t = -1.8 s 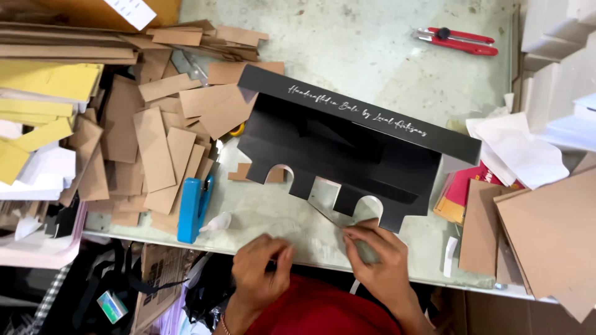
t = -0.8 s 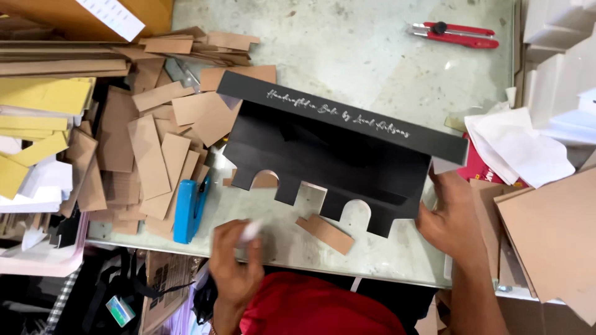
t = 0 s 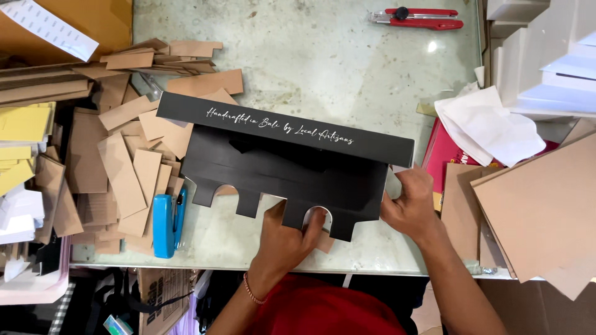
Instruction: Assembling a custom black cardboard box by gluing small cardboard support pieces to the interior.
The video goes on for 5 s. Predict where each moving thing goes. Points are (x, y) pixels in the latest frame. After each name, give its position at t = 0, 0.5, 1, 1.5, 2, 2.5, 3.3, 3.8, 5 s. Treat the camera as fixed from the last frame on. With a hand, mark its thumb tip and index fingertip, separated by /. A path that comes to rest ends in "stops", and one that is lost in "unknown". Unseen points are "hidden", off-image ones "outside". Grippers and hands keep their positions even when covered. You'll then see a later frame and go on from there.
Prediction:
black cardboard box: (287, 165) (285, 164) (292, 161) (293, 156) (295, 154) (290, 159) (296, 149) (303, 142) (287, 158)
small white glue bottle: (309, 217) (310, 215) (279, 211) (278, 212) (277, 213) (200, 242) (206, 238) stops
notched brown cardboard support piece: (323, 242) (323, 242) (323, 242) (323, 242) (323, 242) (323, 242) (307, 248) (294, 235) hidden
left hand: (318, 209)/(319, 215) (320, 205)/(317, 219) (283, 209)/(281, 196) (315, 200)/(309, 210) (279, 212)/(280, 196) (210, 239)/(195, 231) (325, 278)/(318, 255) (273, 262)/(277, 254) (325, 215)/(328, 212)
right hand: (375, 178)/(378, 172) (374, 180)/(377, 174) (379, 178)/(387, 182) (378, 176)/(384, 175) (377, 176)/(383, 176) (385, 188)/(426, 197) (374, 181)/(367, 157) (356, 181)/(350, 161) (361, 186)/(361, 162)

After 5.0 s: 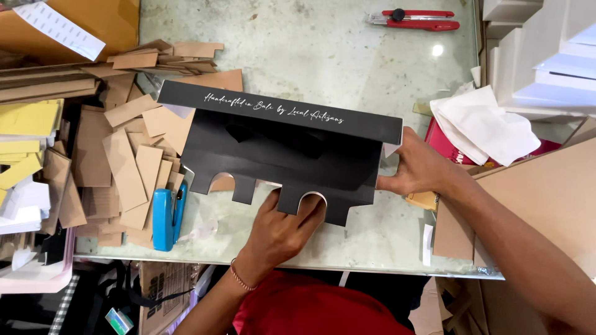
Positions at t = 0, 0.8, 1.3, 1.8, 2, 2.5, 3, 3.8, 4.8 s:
black cardboard box: (282, 151) (282, 153) (284, 154) (283, 154) (283, 156) (283, 156) (285, 155) (304, 134) (334, 124)
left hand: (319, 208)/(322, 205) (306, 199)/(313, 214) (296, 193)/(302, 205) (298, 185)/(304, 195) (297, 184)/(303, 192) (296, 184)/(301, 190) (296, 190)/(301, 193) (329, 209)/(334, 189) (221, 255)/(183, 264)
right hand: (354, 178)/(354, 156) (354, 181)/(350, 154) (357, 183)/(350, 152) (357, 183)/(350, 153) (357, 183)/(350, 153) (358, 185)/(350, 152) (358, 184)/(350, 152) (368, 177)/(361, 163) (354, 159)/(354, 159)

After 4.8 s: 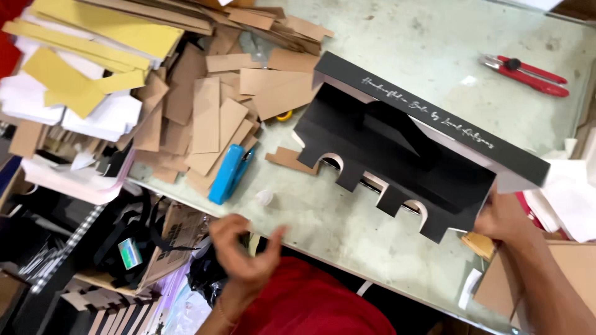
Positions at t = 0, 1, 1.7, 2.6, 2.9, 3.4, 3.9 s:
black cardboard box: (405, 144) (386, 154) (382, 154) (375, 151) (378, 153) stops
small white glue bottle: (265, 197) (336, 225) (347, 218) (351, 219) (382, 218) (373, 218) (380, 216)
left hand: (286, 227)/(253, 223) (334, 231)/(337, 215) (359, 209)/(365, 192) (366, 212)/(365, 199) (394, 218)/(393, 210) (382, 217)/(380, 207) (400, 216)/(392, 213)
right hand: (412, 183)/(411, 183) (453, 195)/(449, 196) (453, 204)/(453, 178) (444, 208)/(445, 183) (446, 207)/(447, 182) (450, 206)/(454, 172) (449, 208)/(452, 175)

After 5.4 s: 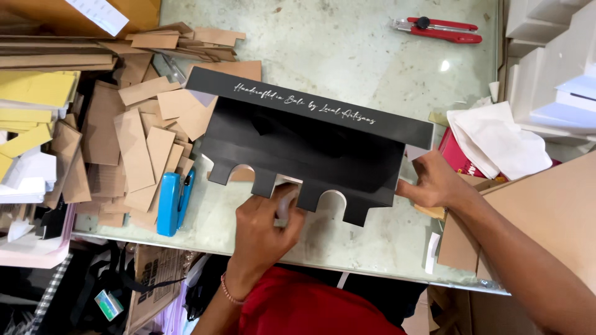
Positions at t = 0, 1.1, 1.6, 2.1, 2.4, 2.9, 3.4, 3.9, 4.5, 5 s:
black cardboard box: (306, 145) (319, 145) (320, 144) (324, 145) (310, 149) (299, 150) (301, 148) (304, 150) stops
small white glue bottle: (284, 207) (195, 229) stops
notched brown cardboard support piece: (241, 174) (241, 174) (230, 175) (278, 233) (282, 237) hidden hidden hidden hidden hidden
left hand: (290, 206)/(294, 195) (208, 233)/(184, 221) (270, 203)/(248, 178) (284, 247)/(269, 227) (286, 243)/(293, 235) (329, 207)/(335, 206) (327, 201)/(329, 207) (320, 199)/(320, 203) stops
right hand: (381, 181)/(373, 154) (395, 183)/(388, 167) (394, 177)/(389, 168) (396, 181)/(388, 165) (391, 178)/(387, 172) (382, 181)/(379, 164) (382, 181)/(375, 150) (386, 185)/(378, 149) (385, 188)/(378, 145) (384, 188)/(378, 143)

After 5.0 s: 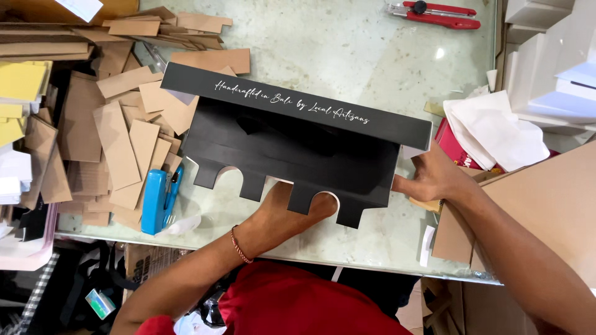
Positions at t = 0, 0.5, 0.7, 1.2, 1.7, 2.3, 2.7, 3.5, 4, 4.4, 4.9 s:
black cardboard box: (294, 143) (295, 147) (294, 146) (294, 146) (291, 147) (290, 148) (290, 148) (290, 145) (296, 138) (300, 131) (302, 126)
left hand: (315, 193)/(310, 191) (317, 196)/(310, 193) (320, 194)/(312, 191) (323, 197)/(313, 192) (325, 198)/(314, 193) (327, 199)/(315, 194) (332, 198)/(319, 194) (329, 203)/(316, 202) (317, 202)/(323, 191) (309, 204)/(325, 186) (322, 199)/(334, 179)
right hand: (378, 179)/(372, 132) (381, 180)/(375, 135) (382, 179)/(374, 135) (381, 179)/(374, 136) (378, 179)/(369, 138) (378, 177)/(370, 140) (379, 178)/(369, 141) (378, 177)/(370, 135) (377, 177)/(367, 147) (378, 169)/(376, 164) (373, 171)/(359, 148)

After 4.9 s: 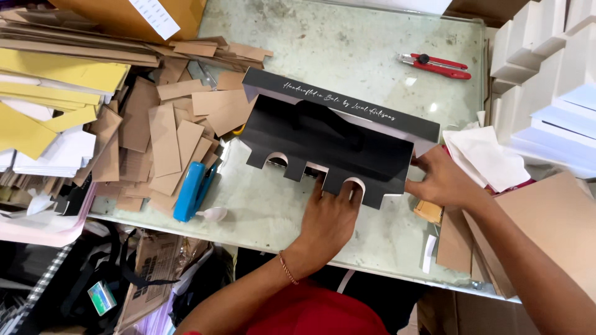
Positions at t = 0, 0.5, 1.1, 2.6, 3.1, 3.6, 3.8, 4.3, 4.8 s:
black cardboard box: (332, 138) (337, 133) (350, 138) hidden (390, 148) (389, 146) (388, 145) (388, 149) (382, 147)
bunch of small brown cardboard pieces: hidden hidden hidden (179, 52) (252, 163) stops
small brown cardboard strip: hidden hidden hidden hidden hidden hidden (173, 69) (247, 163) (251, 177)
left hand: (342, 203)/(353, 186) (345, 205)/(351, 182) (269, 272)/(281, 248) (170, 77)/(166, 67) (178, 95)/(173, 105) (169, 94)/(173, 94) (163, 88)/(169, 89) (223, 139)/(227, 136) (230, 72)/(226, 80)
right hand: (390, 176)/(380, 157) (413, 210)/(415, 201) (331, 200)/(337, 183) unknown

